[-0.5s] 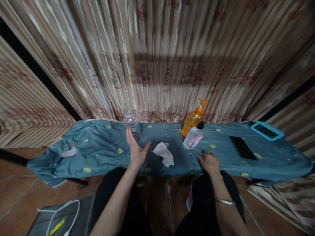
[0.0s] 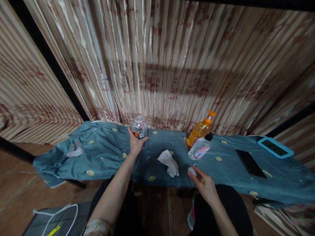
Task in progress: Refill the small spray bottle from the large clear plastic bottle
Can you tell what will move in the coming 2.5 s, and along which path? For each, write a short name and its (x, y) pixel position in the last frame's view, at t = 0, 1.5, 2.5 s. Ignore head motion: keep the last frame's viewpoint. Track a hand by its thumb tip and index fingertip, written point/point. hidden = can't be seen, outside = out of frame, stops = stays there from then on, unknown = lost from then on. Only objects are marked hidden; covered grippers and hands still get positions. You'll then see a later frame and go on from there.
white bottle cap: (192, 172) (170, 140) (161, 128)
right hand: (187, 171)/(189, 167) (168, 142)/(171, 140) (167, 150)/(168, 144)

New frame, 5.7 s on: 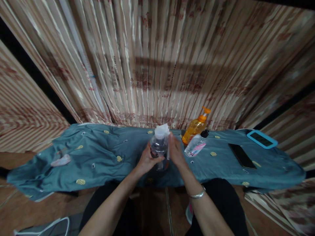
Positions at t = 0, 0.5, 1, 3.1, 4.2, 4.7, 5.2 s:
large clear plastic bottle with orange label: (159, 149) (155, 141) (156, 144) (159, 145) (126, 133) (127, 132) hidden
white bottle cap: (159, 132) (155, 126) (151, 121) (155, 130) (120, 118) (125, 119) hidden
white tissue: (167, 139) (161, 155) hidden (169, 146) (161, 159) (151, 162) (165, 145)
left hand: (164, 157)/(158, 142) (160, 149)/(153, 141) (160, 145)/(152, 139) (162, 153)/(154, 137) (136, 134)/(118, 127) (133, 138)/(120, 128) unknown
right hand: (164, 136)/(162, 132) (161, 150)/(160, 145) unknown

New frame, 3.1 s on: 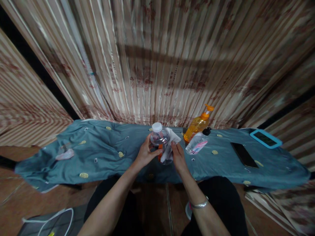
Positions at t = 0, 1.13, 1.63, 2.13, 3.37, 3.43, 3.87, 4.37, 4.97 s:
large clear plastic bottle with orange label: (160, 142) (127, 129) (129, 128) hidden (129, 130) stops
white bottle cap: (157, 127) (122, 114) (127, 116) hidden (127, 115) stops
white tissue: (171, 143) (162, 156) (152, 158) (166, 142) (162, 151) stops
left hand: (164, 150)/(155, 134) (137, 131)/(120, 123) (135, 134)/(122, 124) unknown
right hand: (168, 142)/(166, 138) (157, 151)/(156, 148) (144, 166)/(144, 158) (156, 141)/(158, 136) (160, 172)/(159, 161) (163, 173)/(161, 163) (222, 166)/(223, 161) (246, 159)/(254, 159) (245, 161)/(248, 160)

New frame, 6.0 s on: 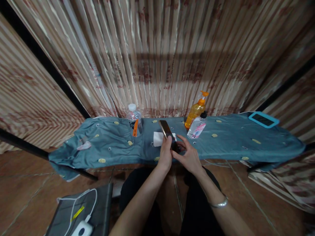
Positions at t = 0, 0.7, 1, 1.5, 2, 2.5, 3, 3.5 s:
smartphone: (169, 136) (166, 132) (168, 130) (169, 127) (168, 128) (168, 128) (169, 131) (170, 130)
left hand: (169, 133)/(171, 132) (157, 128)/(171, 132) (160, 126)/(175, 132) (160, 125)/(175, 131) (160, 126)/(174, 131) (158, 126)/(171, 129) (160, 127)/(170, 129) (160, 127)/(171, 130)
right hand: (171, 150)/(176, 136) (168, 142)/(164, 143) (168, 143)/(166, 146) (171, 140)/(168, 142) (167, 142)/(166, 145) (170, 138)/(166, 140) (175, 136)/(171, 136) (173, 136)/(169, 137)

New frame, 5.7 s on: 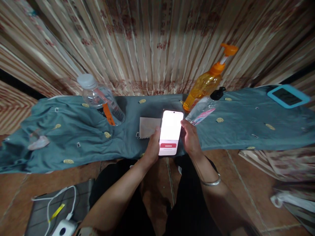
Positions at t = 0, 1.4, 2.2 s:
smartphone: (171, 133) (162, 127) (162, 125)
right hand: (177, 119)/(173, 117) (168, 128)/(163, 127) (168, 131)/(166, 119)

